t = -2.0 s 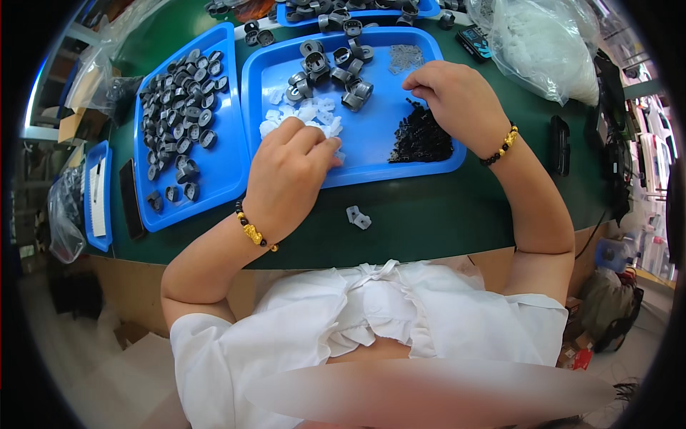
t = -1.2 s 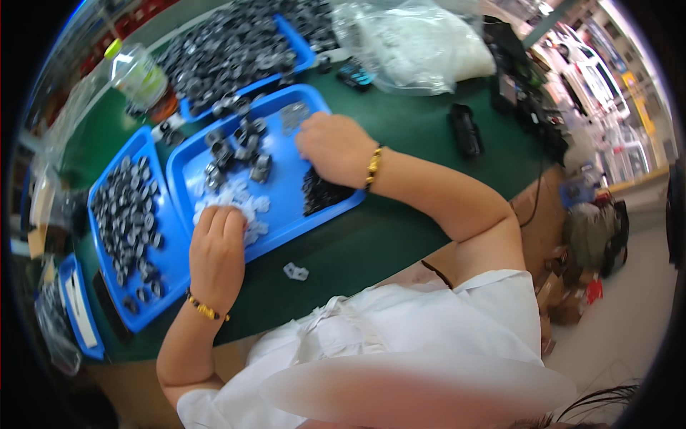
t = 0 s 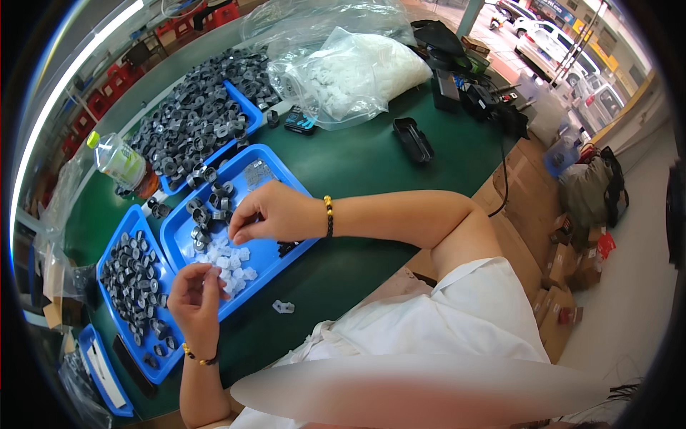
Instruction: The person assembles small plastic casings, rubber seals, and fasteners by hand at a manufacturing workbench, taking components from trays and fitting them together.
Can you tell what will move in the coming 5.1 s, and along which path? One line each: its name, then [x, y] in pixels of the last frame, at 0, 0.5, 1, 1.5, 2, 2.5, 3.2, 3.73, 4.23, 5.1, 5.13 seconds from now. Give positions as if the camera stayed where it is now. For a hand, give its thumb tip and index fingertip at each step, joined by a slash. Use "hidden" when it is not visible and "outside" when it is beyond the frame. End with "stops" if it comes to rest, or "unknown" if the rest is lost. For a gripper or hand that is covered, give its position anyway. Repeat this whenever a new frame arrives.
left hand: [212, 277]/[210, 269] [227, 286]/[235, 282] [225, 281]/[230, 277] [231, 285]/[235, 271] [230, 283]/[230, 255] [237, 287]/[241, 276] [235, 286]/[239, 282] [229, 284]/[234, 283] [232, 279]/[236, 279] [242, 284]/[237, 280] [241, 285]/[235, 281]
right hand: [242, 249]/[237, 242] [242, 287]/[235, 280] [241, 282]/[241, 274] [247, 273]/[243, 267] [249, 262]/[243, 258] [251, 277]/[243, 271] [248, 286]/[236, 282] [246, 287]/[243, 278] [247, 282]/[246, 272] stops

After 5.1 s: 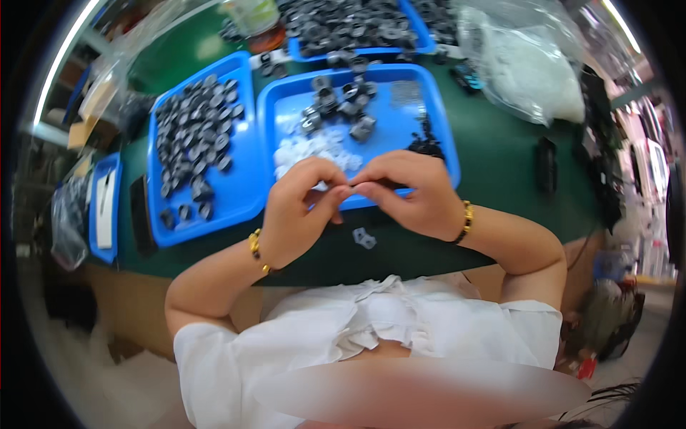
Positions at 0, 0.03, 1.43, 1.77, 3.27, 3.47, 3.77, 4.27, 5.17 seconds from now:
translucent white plastic casing: hidden hidden [328, 180] [328, 171] [334, 181] [333, 182] [336, 178] [335, 176] [356, 180]
left hand: [346, 191]/[343, 185] [343, 192]/[341, 184] [329, 178]/[331, 171] [324, 176]/[326, 158] [335, 186]/[331, 169] [335, 188]/[331, 171] [334, 184]/[330, 169] [330, 182]/[327, 169] [342, 184]/[341, 172]
right hand: [365, 190]/[363, 182] [363, 191]/[361, 183] [351, 183]/[352, 173] [353, 190]/[356, 181] [353, 190]/[361, 184] [354, 189]/[360, 184] [354, 188]/[359, 181] [353, 187]/[359, 177] [372, 181]/[373, 176]

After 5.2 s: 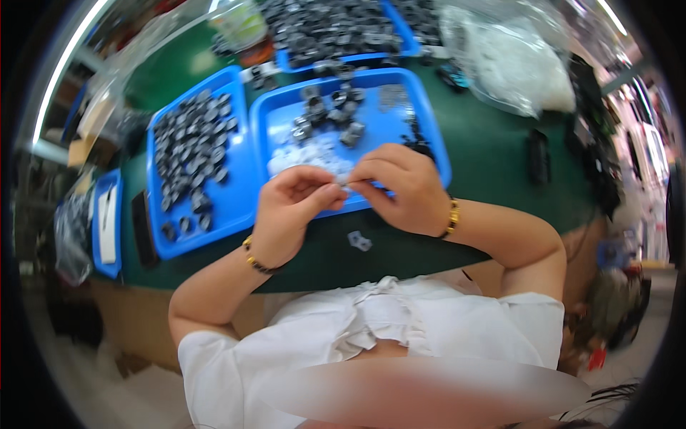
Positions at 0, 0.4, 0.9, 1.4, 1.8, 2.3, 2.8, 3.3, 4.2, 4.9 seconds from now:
left hand: [329, 190]/[328, 179] [332, 193]/[332, 181] [332, 198]/[327, 187] [334, 193]/[338, 175] [331, 191]/[336, 174] [338, 196]/[343, 181] [320, 189]/[328, 182] [322, 189]/[327, 189] [323, 191]/[333, 173] [326, 189]/[340, 171]
right hand: [358, 185]/[358, 180] [357, 186]/[358, 181] [350, 195]/[352, 188] [352, 190]/[353, 185] [391, 102]/[390, 99] [382, 110]/[385, 106] [339, 201]/[345, 190] [343, 201]/[348, 187] [354, 182]/[356, 176] [360, 189]/[360, 188]

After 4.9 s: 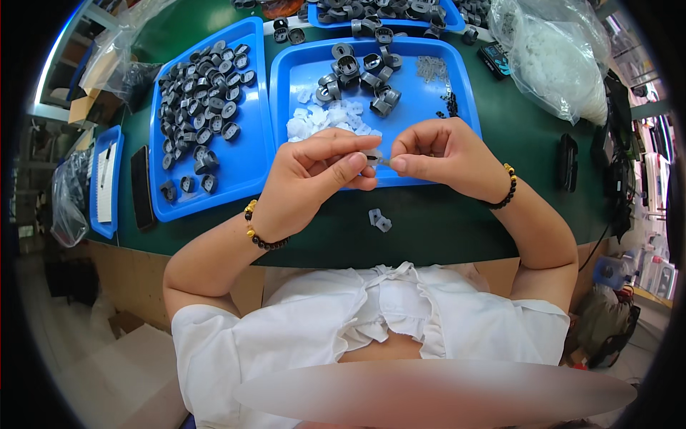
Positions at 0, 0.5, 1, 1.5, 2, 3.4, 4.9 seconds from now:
translucent white plastic casing: [371, 157] [368, 159] [366, 159] [366, 158] [369, 164] [405, 204] [405, 204]
small black plastic pin: [371, 158] [368, 159] [366, 159] [365, 158] [368, 164] [404, 204] [404, 204]
left hand: [358, 160]/[375, 142] [353, 157]/[372, 143] [349, 154]/[370, 145] [348, 152]/[370, 144] [355, 163]/[371, 148] [350, 160]/[365, 151] [337, 129]/[347, 113]
right hand: [396, 166]/[394, 164] [395, 165]/[392, 163] [392, 166]/[388, 166] [390, 167]/[384, 167] [388, 166]/[387, 166] [430, 100]/[429, 97] [415, 117]/[405, 113]

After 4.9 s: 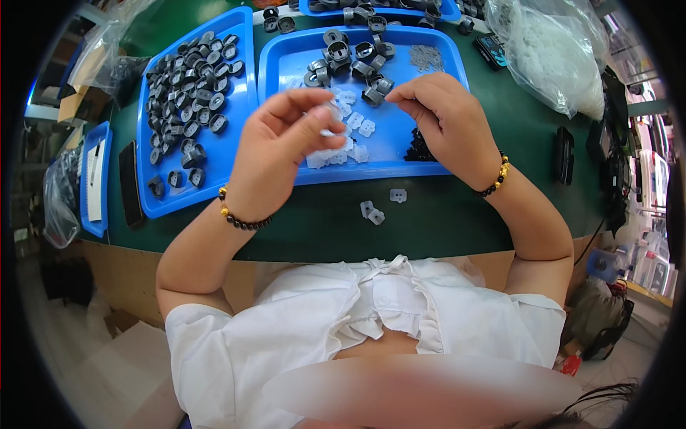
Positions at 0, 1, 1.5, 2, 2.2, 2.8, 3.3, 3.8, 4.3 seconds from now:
translucent white plastic casing: [331, 114] [341, 115] [342, 116] [341, 116] [361, 134] [362, 133] [354, 134] [356, 133] hidden
small black plastic pin: hidden hidden hidden hidden hidden [361, 135] [374, 127] [366, 138] hidden
left hand: [327, 119]/[337, 102] [331, 115]/[336, 106] [333, 116]/[337, 108] [333, 119]/[339, 108] [349, 137]/[362, 128] [354, 146]/[360, 138] [347, 139]/[359, 122] [345, 139]/[354, 119] [344, 157]/[352, 157]
right hand: [408, 106]/[398, 102] [360, 137]/[366, 133] [364, 136]/[362, 133] [368, 123]/[369, 117] [380, 128]/[379, 118] [380, 144]/[382, 134] [390, 133]/[393, 125] [381, 144]/[386, 137] [368, 166]/[361, 148]

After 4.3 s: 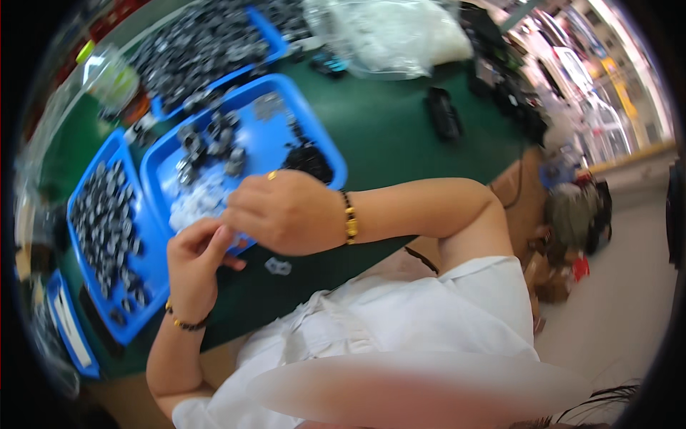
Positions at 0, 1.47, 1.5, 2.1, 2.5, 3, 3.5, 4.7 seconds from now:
translucent white plastic casing: hidden [238, 217] [236, 218] [234, 220] [230, 219] [220, 225] [232, 223] [234, 216]
left hand: [233, 232]/[241, 228] [227, 227]/[222, 203] [230, 229]/[225, 204] [235, 232]/[227, 213] [228, 229]/[224, 213] [220, 222]/[220, 207] [236, 228]/[240, 212] [220, 221]/[233, 198]
right hand: [252, 231]/[238, 220] [252, 214]/[251, 208] [253, 213]/[252, 208] [247, 215]/[249, 208] [247, 221]/[246, 215] [261, 153]/[258, 150] [277, 112]/[276, 110] [252, 202]/[252, 173]

